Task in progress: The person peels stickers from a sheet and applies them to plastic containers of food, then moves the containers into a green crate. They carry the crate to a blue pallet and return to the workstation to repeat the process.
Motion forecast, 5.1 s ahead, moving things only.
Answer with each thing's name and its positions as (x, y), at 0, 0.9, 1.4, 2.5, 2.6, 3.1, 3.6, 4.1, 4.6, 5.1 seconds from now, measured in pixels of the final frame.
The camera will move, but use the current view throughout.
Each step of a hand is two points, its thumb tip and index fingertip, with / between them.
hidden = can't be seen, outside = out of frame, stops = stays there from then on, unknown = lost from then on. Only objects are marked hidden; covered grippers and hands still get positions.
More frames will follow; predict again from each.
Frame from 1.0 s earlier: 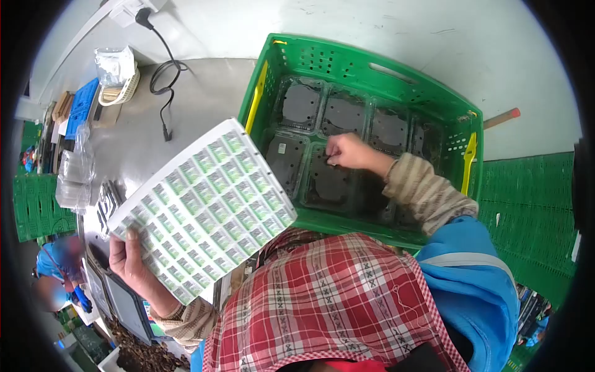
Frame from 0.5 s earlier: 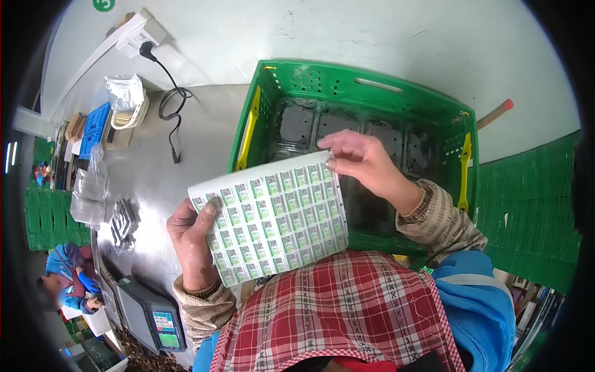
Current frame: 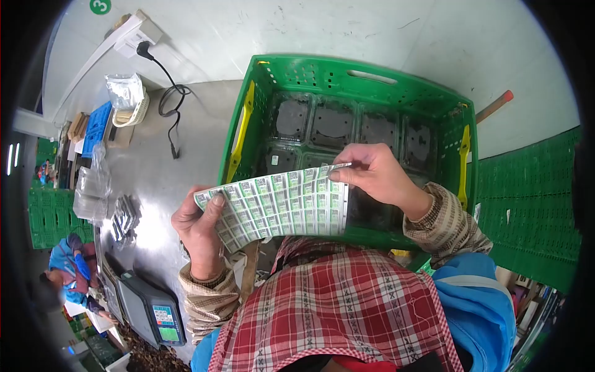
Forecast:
sheet of green and white stickers: (277, 205) (273, 214) (265, 222) (291, 225) (295, 226) (309, 220) (306, 224) (281, 208) (232, 106) (212, 101)
clear plastic container of dark food: hidden hidden hidden (194, 245) (194, 245) (194, 245) (194, 245) (194, 245) (194, 245) (170, 245)
left hand: (223, 198)/(221, 193) (232, 182)/(232, 182) (232, 189)/(234, 190) (248, 180)/(249, 180) (245, 182)/(247, 184) (262, 177)/(254, 192) (231, 190)/(231, 190) (187, 211)/(190, 211) (150, 254)/(151, 256) (105, 240)/(103, 246)
right hand: (335, 176)/(332, 170) (350, 174)/(350, 170) (400, 170)/(407, 161) (380, 119)/(372, 109) (376, 115)/(365, 107) (301, 170)/(296, 160) (322, 108)/(329, 100) (260, 113)/(264, 109) (164, 148)/(162, 133) (151, 236)/(155, 229)

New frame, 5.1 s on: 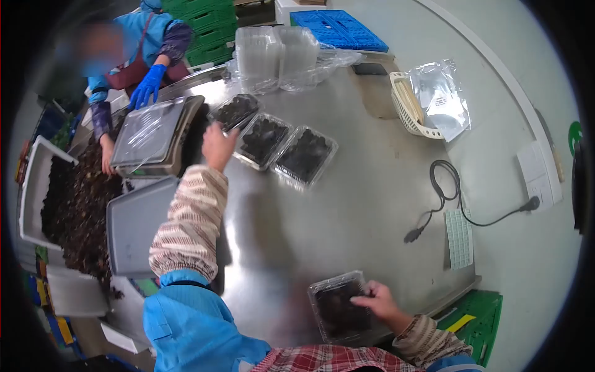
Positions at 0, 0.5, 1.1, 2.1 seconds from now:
clear plastic container of dark food: (341, 307) (323, 151) (334, 166) (468, 369)
clear plastic container of dark food: (236, 113) (241, 118) (283, 136) (477, 348)
clear plastic container of dark food: (262, 140) (262, 140) (277, 173) (454, 356)
clear plastic container of dark food: (304, 156) (304, 156) (324, 194) outside
left hand: (237, 131)/(220, 126) (237, 115)/(225, 121) (280, 141)/(283, 145) (479, 353)/(479, 345)
right hand: (356, 295)/(360, 287) (329, 143)/(331, 141) (347, 160)/(343, 157) outside

